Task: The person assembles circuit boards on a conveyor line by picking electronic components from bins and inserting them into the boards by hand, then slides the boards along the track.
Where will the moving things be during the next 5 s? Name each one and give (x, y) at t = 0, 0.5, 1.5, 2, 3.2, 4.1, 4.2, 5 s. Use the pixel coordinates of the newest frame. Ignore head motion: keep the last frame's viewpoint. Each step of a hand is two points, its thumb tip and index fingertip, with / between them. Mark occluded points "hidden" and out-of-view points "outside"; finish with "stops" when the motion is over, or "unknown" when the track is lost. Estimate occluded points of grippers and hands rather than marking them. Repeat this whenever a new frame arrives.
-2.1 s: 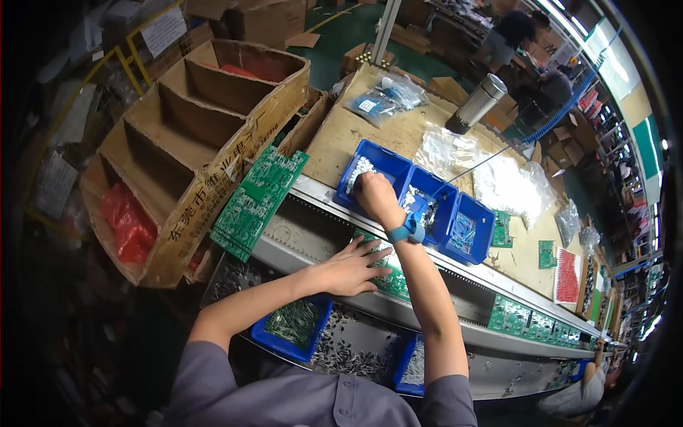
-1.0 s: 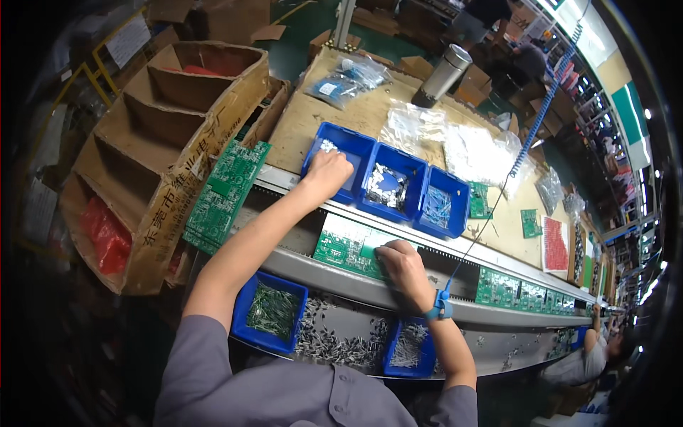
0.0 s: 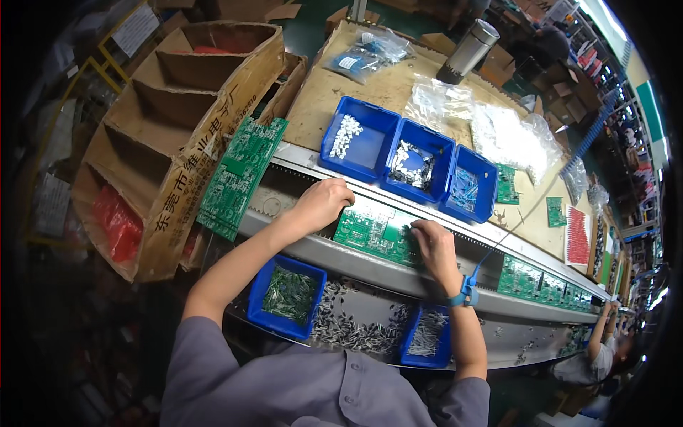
left hand: (346, 201)/(348, 199) (347, 205)/(349, 202) (344, 260)/(349, 243) (344, 259)/(351, 243) (411, 171)/(411, 172) (381, 177)/(383, 172) (362, 186)/(364, 182) (343, 204)/(346, 199)
right hand: (413, 231)/(413, 225) (421, 230)/(418, 223) (406, 229)/(404, 225) (417, 176)/(414, 177) (411, 233)/(408, 226) stops

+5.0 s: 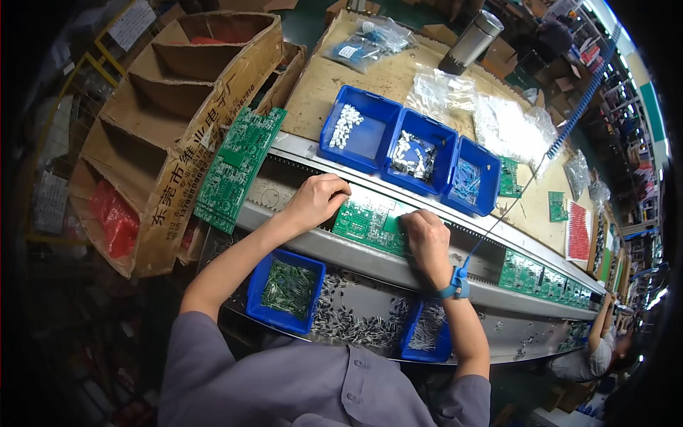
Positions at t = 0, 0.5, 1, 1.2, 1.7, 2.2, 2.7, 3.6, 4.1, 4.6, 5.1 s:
left hand: (343, 195)/(346, 190) (345, 196)/(347, 192) (341, 201)/(344, 197) (342, 198)/(342, 196) (342, 195)/(347, 185) (404, 230)/(405, 214) (366, 205)/(375, 194) (349, 185)/(351, 180) stops
right hand: (410, 223)/(405, 221) (408, 222)/(405, 221) (435, 201)/(435, 196) (462, 184)/(463, 179) (473, 176)/(473, 174) (416, 226)/(413, 223) (418, 235)/(419, 226) (418, 238)/(419, 234) (420, 237)/(421, 233) (432, 229)/(432, 220) (431, 228)/(429, 219)

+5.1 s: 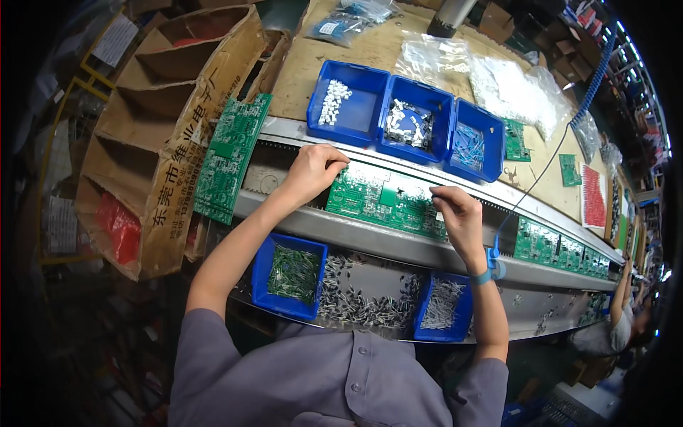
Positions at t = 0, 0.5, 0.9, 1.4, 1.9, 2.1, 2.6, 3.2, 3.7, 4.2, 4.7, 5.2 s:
left hand: (343, 164)/(344, 160) (342, 163)/(345, 161) (341, 163)/(342, 154) (345, 238)/(350, 215) (345, 236)/(351, 213) (346, 235)/(352, 212) (345, 235)/(351, 212) (335, 233)/(344, 210) (311, 212)/(331, 195) (243, 217)/(252, 200) (234, 255)/(236, 243) (233, 264)/(234, 250)
right hand: (435, 199)/(432, 189) (415, 183)/(415, 175) (414, 180)/(413, 173) (414, 180)/(415, 173) (417, 179)/(417, 172) (416, 180)/(416, 172) (413, 184)/(411, 178) (405, 187)/(401, 183) (536, 322)/(541, 310) (510, 315)/(511, 310) (507, 315)/(503, 314) (509, 314)/(504, 314)

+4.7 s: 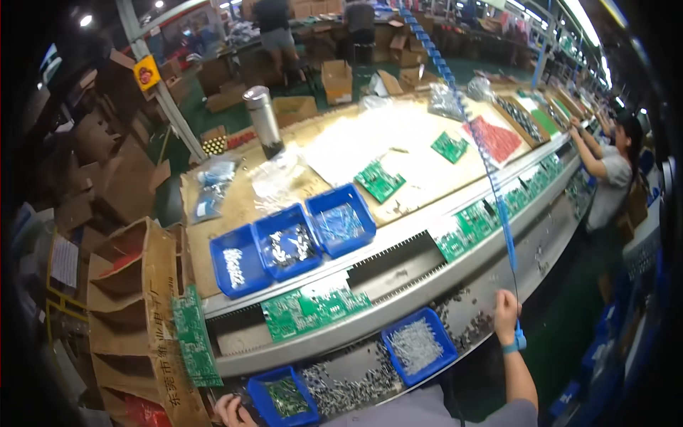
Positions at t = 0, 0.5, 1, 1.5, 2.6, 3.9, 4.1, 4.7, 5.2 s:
left hand: (241, 405)/(238, 396) (246, 412)/(241, 402) (249, 413)/(245, 405) (253, 412)/(249, 404) unknown
right hand: (499, 293)/(496, 294) (501, 290)/(498, 293) (497, 297)/(495, 303) (497, 300)/(497, 306) (452, 314)/(454, 313) (473, 313)/(475, 314) (480, 311)/(482, 311) (494, 308)/(496, 310) (494, 302)/(497, 305)

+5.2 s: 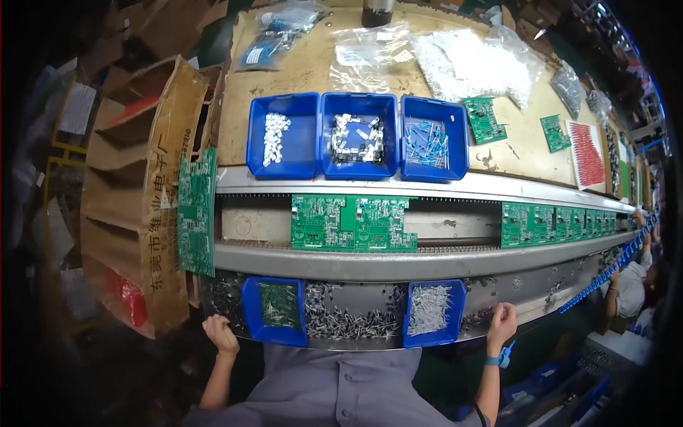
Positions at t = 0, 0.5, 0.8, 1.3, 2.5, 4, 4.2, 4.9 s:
left hand: (225, 321)/(227, 323) (223, 316)/(226, 316) (223, 315)/(225, 314) (225, 321)/(228, 321) (345, 308)/(347, 302) (360, 316)/(361, 313) (362, 322)/(363, 318) (309, 219)/(313, 209)
right hand: (500, 303)/(500, 307) (503, 298)/(504, 301) (503, 297)/(505, 298) (506, 301)/(507, 303) (363, 319)/(360, 315) (386, 218)/(381, 209) (385, 217)/(387, 213) (369, 311)/(367, 307)

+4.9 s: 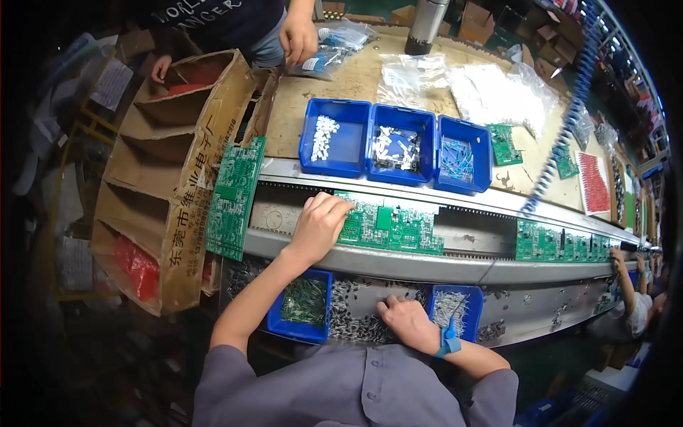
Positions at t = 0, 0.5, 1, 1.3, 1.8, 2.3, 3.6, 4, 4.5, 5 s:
left hand: (343, 218)/(349, 208) (343, 214)/(350, 202) (344, 213)/(351, 202) (343, 215)/(353, 204) (338, 215)/(349, 207) (344, 215)/(355, 199) (378, 285)/(386, 279) (390, 313)/(391, 309) (389, 312)/(388, 309) (374, 277)/(377, 271)
right hand: (388, 315)/(386, 311) (389, 318)/(388, 315) (394, 311)/(393, 306) (393, 313)/(391, 307) (384, 316)/(381, 309) (399, 311)/(387, 296) (418, 239)/(415, 233) (414, 224)/(406, 221) (414, 223)/(411, 217) (413, 242)/(409, 232)

